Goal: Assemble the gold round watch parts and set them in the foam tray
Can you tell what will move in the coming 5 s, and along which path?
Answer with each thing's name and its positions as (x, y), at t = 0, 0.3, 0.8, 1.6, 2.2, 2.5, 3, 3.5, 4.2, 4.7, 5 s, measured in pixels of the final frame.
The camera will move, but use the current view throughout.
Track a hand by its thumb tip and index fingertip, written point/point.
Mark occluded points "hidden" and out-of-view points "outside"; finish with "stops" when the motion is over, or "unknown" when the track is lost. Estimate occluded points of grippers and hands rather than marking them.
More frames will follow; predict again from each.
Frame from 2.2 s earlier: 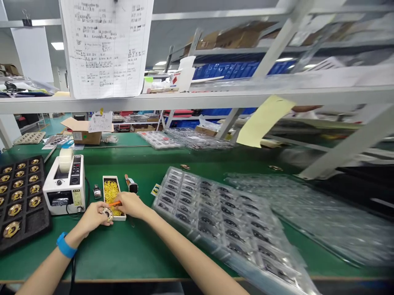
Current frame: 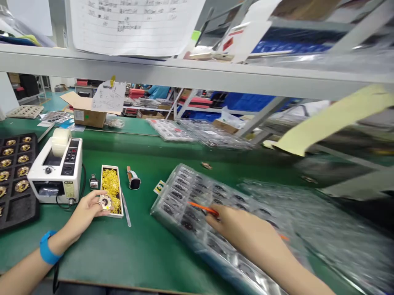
orange plastic stick: (212, 211) (137, 200) (129, 197) (127, 200) (122, 201) (128, 227) (127, 215) (125, 217) (127, 213) (122, 219) (126, 205)
gold round watch case: (105, 202) (107, 202) (109, 202) (110, 203) (108, 204) (105, 202) (108, 208) (106, 207) (106, 209) (104, 211) (107, 206)
dark round watch cover: hidden (118, 199) (110, 201) (110, 201) (109, 202) (106, 201) hidden hidden hidden hidden hidden
left hand: (108, 204)/(108, 194) (112, 208)/(110, 193) (114, 209)/(113, 192) (116, 208)/(114, 195) (111, 202)/(112, 203) (107, 201)/(101, 204) (111, 207)/(111, 199) (108, 209)/(112, 202) (113, 206)/(108, 207) (109, 213)/(105, 213) (115, 206)/(109, 212)
right hand: (208, 216)/(210, 223) (122, 196)/(122, 203) (112, 199)/(113, 207) (113, 198)/(113, 208) (112, 199)/(114, 208) (114, 211)/(108, 210) (115, 204)/(111, 202) (114, 207)/(110, 205) (115, 205)/(111, 209) (112, 210)/(114, 223) (114, 199)/(120, 216)

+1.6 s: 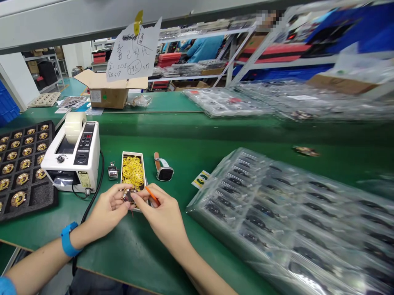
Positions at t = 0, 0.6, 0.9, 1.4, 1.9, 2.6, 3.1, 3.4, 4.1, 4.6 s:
orange plastic stick: (153, 196) (146, 196) (154, 233) (152, 217) (150, 218) (152, 213) (145, 219) (151, 202) (167, 206) (165, 204)
gold round watch case: (129, 197) (128, 199) (123, 196) (127, 204) (124, 203) (125, 205) (122, 207) (126, 202) (134, 192) (132, 194)
left hand: (137, 205)/(135, 189) (131, 197)/(133, 197) (125, 196)/(118, 198) (131, 203)/(131, 193) (127, 204)/(132, 197) (133, 203)/(126, 202) (128, 210)/(123, 209) (135, 203)/(129, 208) (112, 205)/(110, 193) (75, 176)/(75, 183)
right hand: (134, 193)/(134, 203) (132, 193)/(134, 203) (135, 211)/(127, 208) (136, 200)/(131, 198) (135, 204)/(130, 201) (136, 202)/(131, 205) (132, 207)/(135, 222) (134, 195)/(143, 215) (135, 197)/(138, 205) (140, 197)/(138, 203)

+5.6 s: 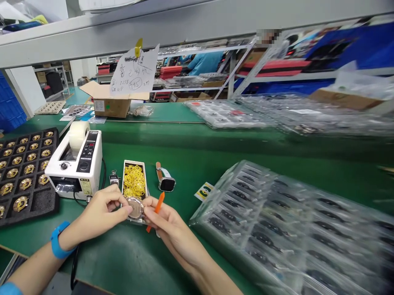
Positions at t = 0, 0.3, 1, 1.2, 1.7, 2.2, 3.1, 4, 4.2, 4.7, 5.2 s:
orange plastic stick: (156, 211) (159, 209) (156, 212) (168, 202) (154, 198) (164, 205) (159, 213) (163, 210) (158, 219) (173, 147) (200, 131)
gold round watch case: (135, 208) (141, 209) (143, 212) (138, 205) (130, 202) (138, 211) (145, 212) (146, 209) (126, 229) (160, 157) (189, 154)
gold round watch case: (44, 179) (44, 179) (44, 179) (44, 179) (44, 179) (44, 179) (44, 179) (44, 179) (44, 179) (44, 179) (66, 183)
left hand: (131, 208)/(127, 217) (134, 208)/(131, 217) (135, 210)/(133, 220) (131, 201)/(128, 210) (129, 196)/(125, 205) (133, 202)/(127, 212) (137, 209)/(132, 216) (118, 190)/(118, 200) (143, 226)/(148, 206) (39, 180)/(43, 180) unknown
right hand: (144, 205)/(145, 215) (146, 203)/(141, 211) (144, 205)/(141, 210) (153, 195)/(151, 203) (148, 201)/(149, 203) (149, 192)/(149, 203) (143, 202)/(150, 219) (141, 201)/(143, 208) (140, 211)/(143, 223) (160, 156)/(165, 164) (186, 136)/(179, 143)

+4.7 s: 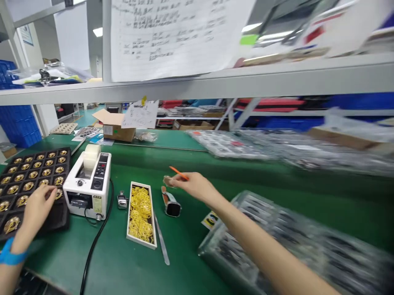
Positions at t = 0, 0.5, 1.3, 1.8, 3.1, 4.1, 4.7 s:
orange plastic stick: (180, 174) (203, 162) (202, 234) (182, 243) (206, 260) (161, 248) (187, 239)
gold round watch case: (168, 181) (191, 181) stops
gold round watch case: (57, 193) (80, 199) (136, 212) (140, 218) (139, 227) (143, 231) (130, 215)
right hand: (168, 181)/(173, 189) (191, 165)/(186, 171) (185, 224)/(170, 225) (163, 234)/(153, 236) (180, 241)/(168, 230) (153, 233)/(149, 231) (161, 227)/(165, 238)

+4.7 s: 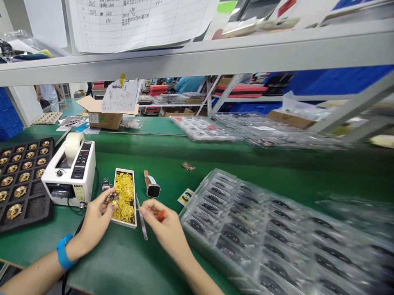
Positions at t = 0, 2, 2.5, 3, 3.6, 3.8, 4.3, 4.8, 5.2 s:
orange plastic stick: (161, 216) (205, 161) (212, 151) (364, 244) (317, 253) (291, 225) (146, 204) (144, 209) (139, 209)
gold round watch case: (111, 201) hidden hidden hidden (117, 205) (122, 204) (122, 207) stops
right hand: (139, 208)/(142, 218) (192, 162)/(194, 159) (193, 149)/(197, 145) (362, 209)/(318, 194) (342, 258)/(330, 265) (272, 222)/(254, 221) (128, 202)/(130, 210) (129, 205)/(129, 213) (129, 207)/(127, 213)

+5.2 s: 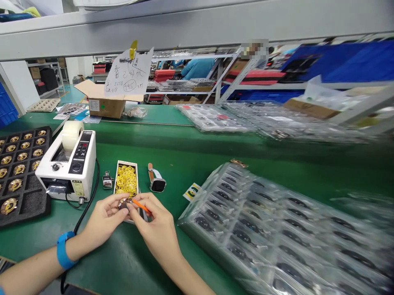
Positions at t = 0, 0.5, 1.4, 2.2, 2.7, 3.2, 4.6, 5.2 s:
orange plastic stick: (142, 206) (137, 204) (147, 224) (146, 224) (157, 221) (143, 239) (156, 215) (150, 216)
gold round watch case: (126, 205) (122, 208) (124, 215) (122, 214) (120, 218) (119, 220) (133, 207) (132, 211)
left hand: (133, 209)/(133, 196) (129, 205)/(128, 201) (132, 210)/(126, 204) (130, 215)/(132, 207) (129, 212)/(121, 210) (127, 224)/(122, 220) (81, 186)/(80, 197) (129, 211)/(123, 224)
right hand: (131, 204)/(129, 211) (130, 204)/(128, 208) (132, 209)/(127, 206) (131, 212)/(126, 209) (138, 207)/(132, 209) (127, 218)/(129, 231) (144, 208)/(138, 215) (144, 210)/(141, 219)

